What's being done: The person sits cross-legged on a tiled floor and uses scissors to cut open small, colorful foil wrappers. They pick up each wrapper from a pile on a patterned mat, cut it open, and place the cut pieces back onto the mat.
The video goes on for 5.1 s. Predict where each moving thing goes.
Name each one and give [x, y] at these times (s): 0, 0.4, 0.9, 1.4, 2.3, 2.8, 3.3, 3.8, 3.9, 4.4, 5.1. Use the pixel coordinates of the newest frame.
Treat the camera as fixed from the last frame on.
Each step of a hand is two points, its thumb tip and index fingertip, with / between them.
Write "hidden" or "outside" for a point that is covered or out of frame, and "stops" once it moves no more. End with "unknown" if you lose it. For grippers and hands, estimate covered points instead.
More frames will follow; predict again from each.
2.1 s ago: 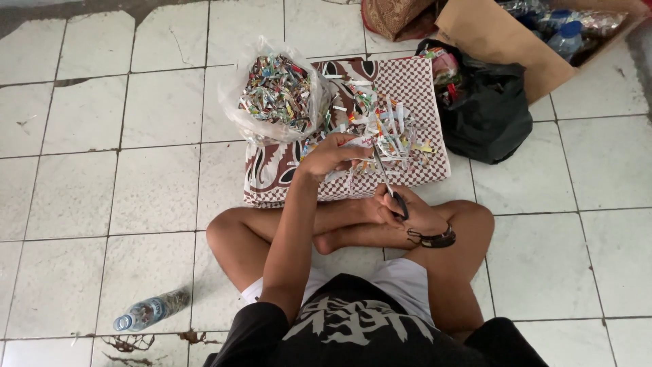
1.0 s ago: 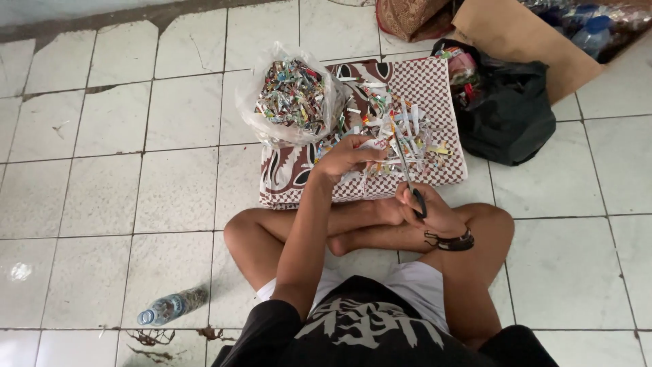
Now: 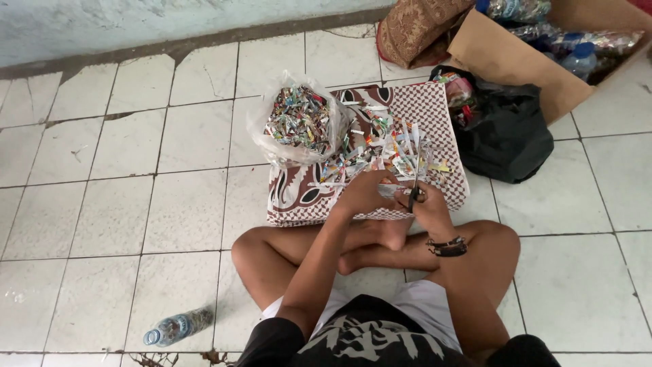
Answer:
black-handled scissors: [416, 181] [429, 176] [434, 172] [431, 173] [422, 172] [424, 176] [426, 176] [416, 168] [416, 166] [425, 162] [413, 169]
white printed wrapper: [392, 190] [397, 184] [401, 179] [393, 185] [385, 187] [395, 189] [387, 189] [376, 181] [375, 181] [391, 176] [381, 194]
left hand: [396, 208]/[398, 182] [393, 201]/[398, 164] [392, 193]/[398, 184] [385, 186]/[390, 183] [383, 181]/[384, 177] [395, 186]/[397, 181] [384, 186]/[385, 176] [378, 173]/[372, 167] [375, 172]/[370, 166] [386, 180]/[382, 168] [385, 173]/[385, 165]
right hand: [393, 192]/[400, 187] [404, 184]/[415, 177] [407, 179]/[417, 173] [408, 183]/[416, 181] [398, 186]/[411, 182] [398, 188]/[410, 183] [400, 189]/[413, 184] [388, 178]/[404, 169] [387, 180]/[405, 168] [400, 174]/[415, 168] [393, 184]/[402, 176]

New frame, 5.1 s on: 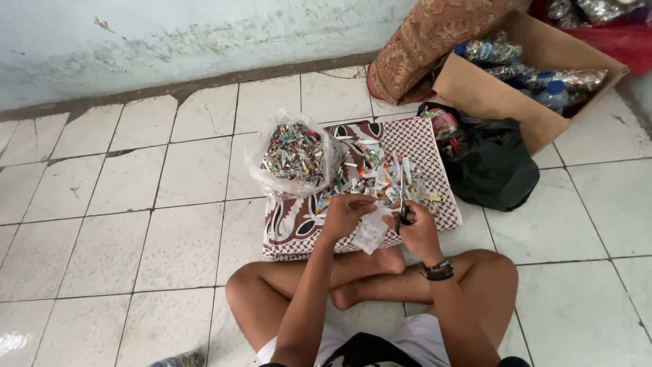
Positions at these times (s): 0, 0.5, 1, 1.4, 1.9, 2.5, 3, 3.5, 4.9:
black-handled scissors: [402, 202] [407, 204] [408, 203] [414, 201] [418, 203] [421, 230] [415, 233] [400, 240] [396, 230]
white printed wrapper: [373, 227] [382, 225] [378, 230] [384, 232] [397, 231] [375, 197] [372, 186] [369, 175] [368, 161]
left hand: [376, 207]/[375, 199] [379, 209]/[380, 204] [377, 208]/[377, 205] [376, 208]/[376, 207] [384, 225]/[385, 223] [362, 196]/[357, 191] [362, 187]/[364, 183] [376, 195]/[362, 169] [375, 192]/[360, 152]
right hand: [384, 217]/[393, 209] [392, 222]/[399, 211] [395, 219]/[396, 209] [397, 218]/[402, 207] [395, 215]/[407, 209] [404, 229]/[402, 237] [408, 236]/[394, 246] [389, 243]/[383, 253] [382, 241]/[380, 240]

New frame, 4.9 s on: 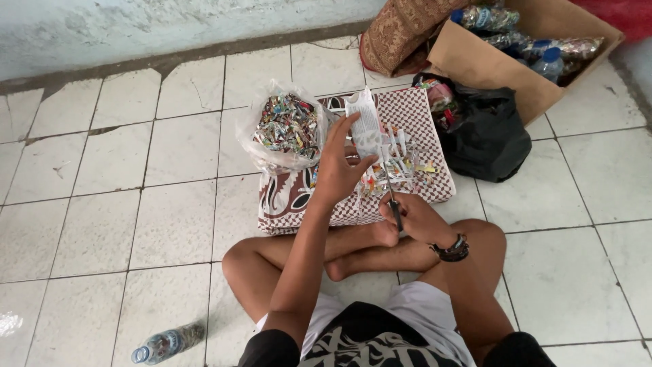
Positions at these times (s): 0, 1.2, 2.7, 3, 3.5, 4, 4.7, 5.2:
black-handled scissors: [392, 196] [389, 191] [398, 186] [395, 184] [392, 181] [392, 183] [391, 181] [395, 178]
white printed wrapper: [365, 124] [358, 128] [365, 117] [368, 121] [367, 126] [368, 129] [372, 140] [376, 154]
left hand: [372, 157]/[357, 115] [369, 160]/[349, 113] [372, 148]/[352, 99] [371, 154]/[353, 105] [374, 157]/[356, 114] [376, 160]/[355, 111] [382, 169]/[361, 119] [383, 183]/[371, 131]
right hand: [378, 206]/[376, 207] [379, 208]/[379, 207] [388, 199]/[384, 199] [386, 197]/[383, 198] [383, 192]/[381, 203] [383, 197]/[385, 206] [384, 192]/[380, 205] [385, 185]/[387, 205]

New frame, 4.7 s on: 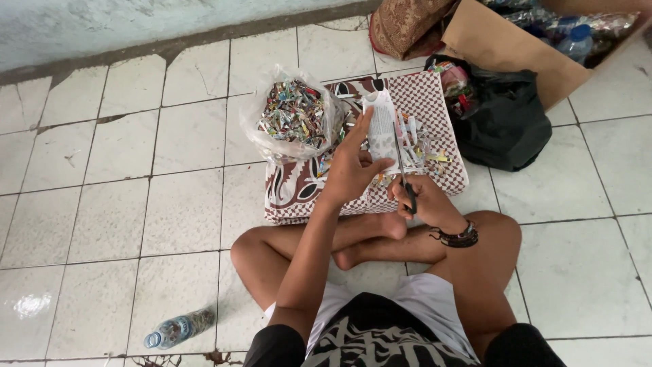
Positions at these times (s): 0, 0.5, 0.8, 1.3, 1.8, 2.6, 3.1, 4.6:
black-handled scissors: [401, 173] [405, 170] [408, 169] [407, 168] [398, 153] [387, 143] [390, 150] [384, 189]
white printed wrapper: [382, 131] [386, 145] [388, 152] [372, 146] [342, 133] [340, 134] [340, 136] [346, 129]
left hand: [393, 162]/[371, 108] [393, 176]/[381, 121] [392, 189]/[387, 131] [380, 173]/[366, 124] [350, 153]/[330, 115] [348, 152]/[328, 117] [349, 155]/[327, 120] [358, 154]/[331, 114]
right hand: [394, 185]/[390, 199] [395, 178]/[396, 198] [394, 175]/[394, 196] [394, 172]/[397, 192] [412, 141]/[396, 163] [399, 137]/[366, 156] [374, 174]/[399, 131] [369, 203]/[370, 203]

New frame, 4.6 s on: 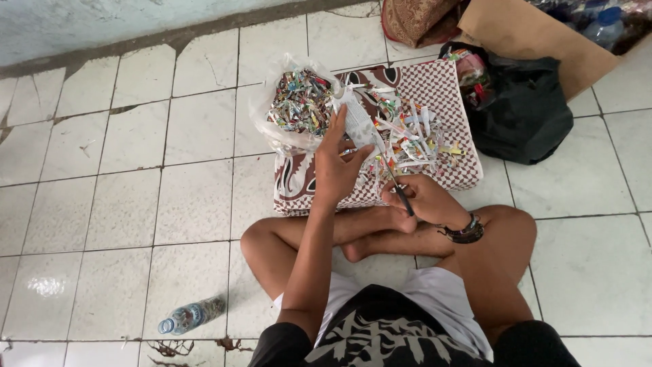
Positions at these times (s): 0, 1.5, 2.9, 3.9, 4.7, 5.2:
black-handled scissors: [395, 183] [396, 186] [396, 168] [399, 169] [425, 177] [431, 179]
white printed wrapper: [358, 121] [371, 137] [379, 159] [358, 140] [379, 165] [375, 169]
left hand: [370, 148]/[342, 106] [380, 171]/[367, 120] [383, 193]/[375, 135] [369, 167]/[359, 124] [381, 179]/[379, 147] [366, 169]/[361, 157]
right hand: [380, 198]/[381, 197] [386, 200]/[384, 200] [382, 176]/[392, 190] [387, 170]/[376, 192] [391, 187]/[396, 178] [396, 192]/[406, 185]

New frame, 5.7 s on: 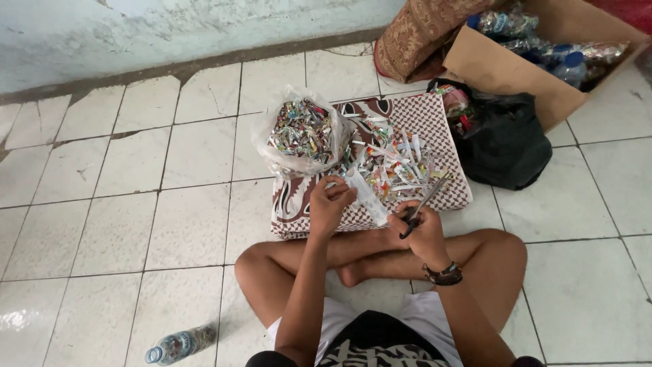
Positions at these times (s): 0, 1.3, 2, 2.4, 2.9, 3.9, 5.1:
black-handled scissors: [420, 206] [422, 201] [403, 192] [428, 175] [413, 199] [409, 202] [407, 202]
white printed wrapper: [367, 198] [374, 215] [382, 212] [384, 212] [374, 155] [377, 162] [378, 162]
left hand: [356, 190]/[345, 183] [366, 192]/[363, 187] [378, 197]/[377, 195] [392, 194]/[388, 188] [374, 152]/[374, 143] [389, 158]/[387, 151] [389, 163]/[386, 155]
right hand: [389, 219]/[400, 211] [387, 215]/[399, 200] [386, 205]/[392, 189] [394, 188]/[409, 179] [396, 208]/[396, 201] [393, 217]/[389, 206] [395, 216]/[397, 215]

